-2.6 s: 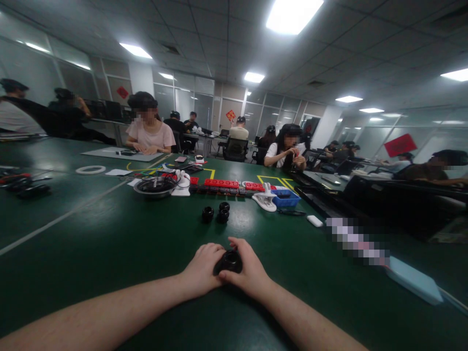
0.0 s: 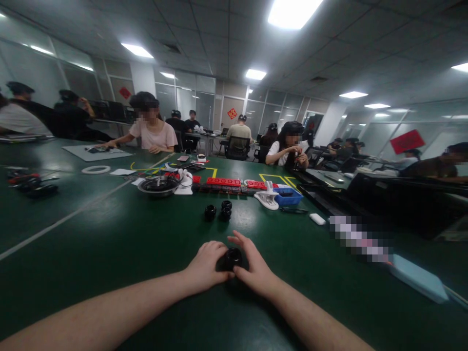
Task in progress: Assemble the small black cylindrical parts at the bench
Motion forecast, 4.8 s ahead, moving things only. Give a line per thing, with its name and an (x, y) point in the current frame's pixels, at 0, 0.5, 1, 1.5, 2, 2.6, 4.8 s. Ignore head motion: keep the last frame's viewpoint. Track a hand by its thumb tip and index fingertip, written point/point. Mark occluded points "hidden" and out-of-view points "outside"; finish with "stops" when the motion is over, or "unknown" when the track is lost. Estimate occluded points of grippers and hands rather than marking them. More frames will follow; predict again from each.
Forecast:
black ring nut: (235, 256) (235, 256) (233, 259) (251, 242) (258, 259) (255, 258) (256, 255)
left hand: (232, 276)/(231, 256) (231, 271)/(231, 237) (229, 271)/(229, 235) (229, 274)/(230, 234) (230, 273)/(232, 238) (231, 274)/(235, 256) unknown
right hand: (235, 270)/(234, 234) (232, 265)/(234, 235) (231, 269)/(222, 250) (246, 245)/(254, 230) (255, 272)/(251, 252) (249, 276)/(248, 242) (249, 266)/(247, 248)

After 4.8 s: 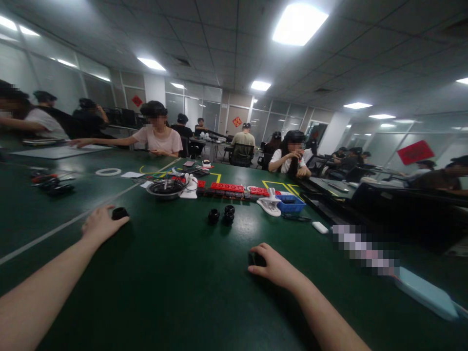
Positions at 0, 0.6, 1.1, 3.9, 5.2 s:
black ring nut: (257, 259) (255, 265) (253, 271) hidden (121, 209)
right hand: (250, 270)/(249, 252) (251, 281)/(249, 254) (253, 295)/(247, 243) (260, 252)/(259, 245) (228, 203)/(229, 204)

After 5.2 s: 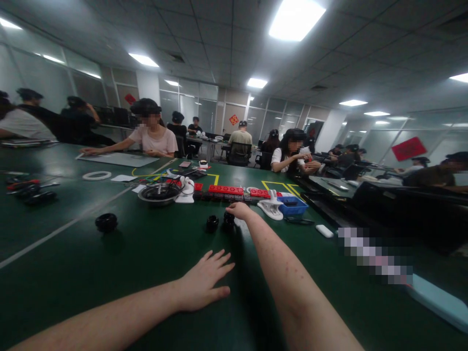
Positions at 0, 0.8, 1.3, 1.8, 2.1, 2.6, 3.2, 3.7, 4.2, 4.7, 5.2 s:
black cylindrical threaded body: (230, 215) (252, 226) (239, 276) (219, 286) (223, 287) (222, 278) (222, 276) (222, 276) (222, 283) stops
black ring nut: (230, 213) (252, 222) (239, 272) (223, 282) (226, 283) (227, 276) (225, 274) (225, 273) (226, 283) stops
right hand: (227, 209)/(228, 208) (247, 218)/(247, 219) (238, 267)/(232, 253) (221, 287)/(222, 274) (215, 302)/(223, 267) (230, 288)/(227, 252) (227, 279)/(225, 258) (216, 284)/(224, 257) (223, 285)/(229, 253) (225, 293)/(224, 258) (232, 289)/(223, 260)

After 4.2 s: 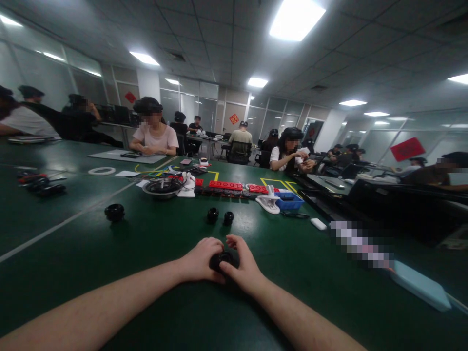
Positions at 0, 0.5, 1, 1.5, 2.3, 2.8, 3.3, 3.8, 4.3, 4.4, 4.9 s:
left hand: (223, 284)/(226, 256) (223, 283)/(227, 255) (221, 283)/(230, 253) (223, 286)/(229, 255) (223, 283)/(229, 254) (224, 281)/(232, 248) stops

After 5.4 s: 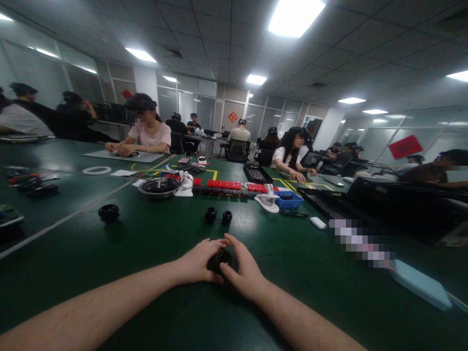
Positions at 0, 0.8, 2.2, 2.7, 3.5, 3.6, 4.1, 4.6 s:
black ring nut: (225, 258) (226, 259) (226, 257) (226, 261) (242, 248) (245, 259) (244, 265) (245, 264)
left hand: (222, 283)/(231, 248) (223, 282)/(231, 250) (222, 282)/(230, 250) (220, 280)/(229, 249) (221, 282)/(222, 261) (222, 281)/(221, 262) (221, 284)/(226, 249) (226, 279)/(227, 260)
right hand: (225, 266)/(226, 236) (220, 270)/(226, 239) (222, 267)/(225, 241) (222, 274)/(214, 254) (243, 261)/(243, 253) (248, 269)/(248, 258) (244, 280)/(240, 260) (244, 279)/(244, 258)

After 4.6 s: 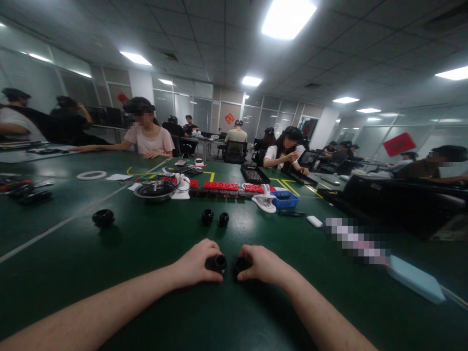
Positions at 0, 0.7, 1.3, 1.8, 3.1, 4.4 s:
black cylindrical threaded body: (219, 264) (154, 258) (131, 225) hidden (126, 222) (126, 222)
black ring nut: (241, 265) (242, 266) (243, 264) (242, 266) (227, 283) hidden
left hand: (222, 281)/(223, 262) (152, 269)/(160, 249) (137, 222)/(133, 220) (137, 222)/(133, 211) (223, 298)/(242, 275) unknown
right hand: (240, 280)/(240, 259) (240, 280)/(241, 260) (240, 279)/(241, 261) (241, 280)/(241, 260) (251, 237)/(254, 228) (250, 238)/(250, 244)

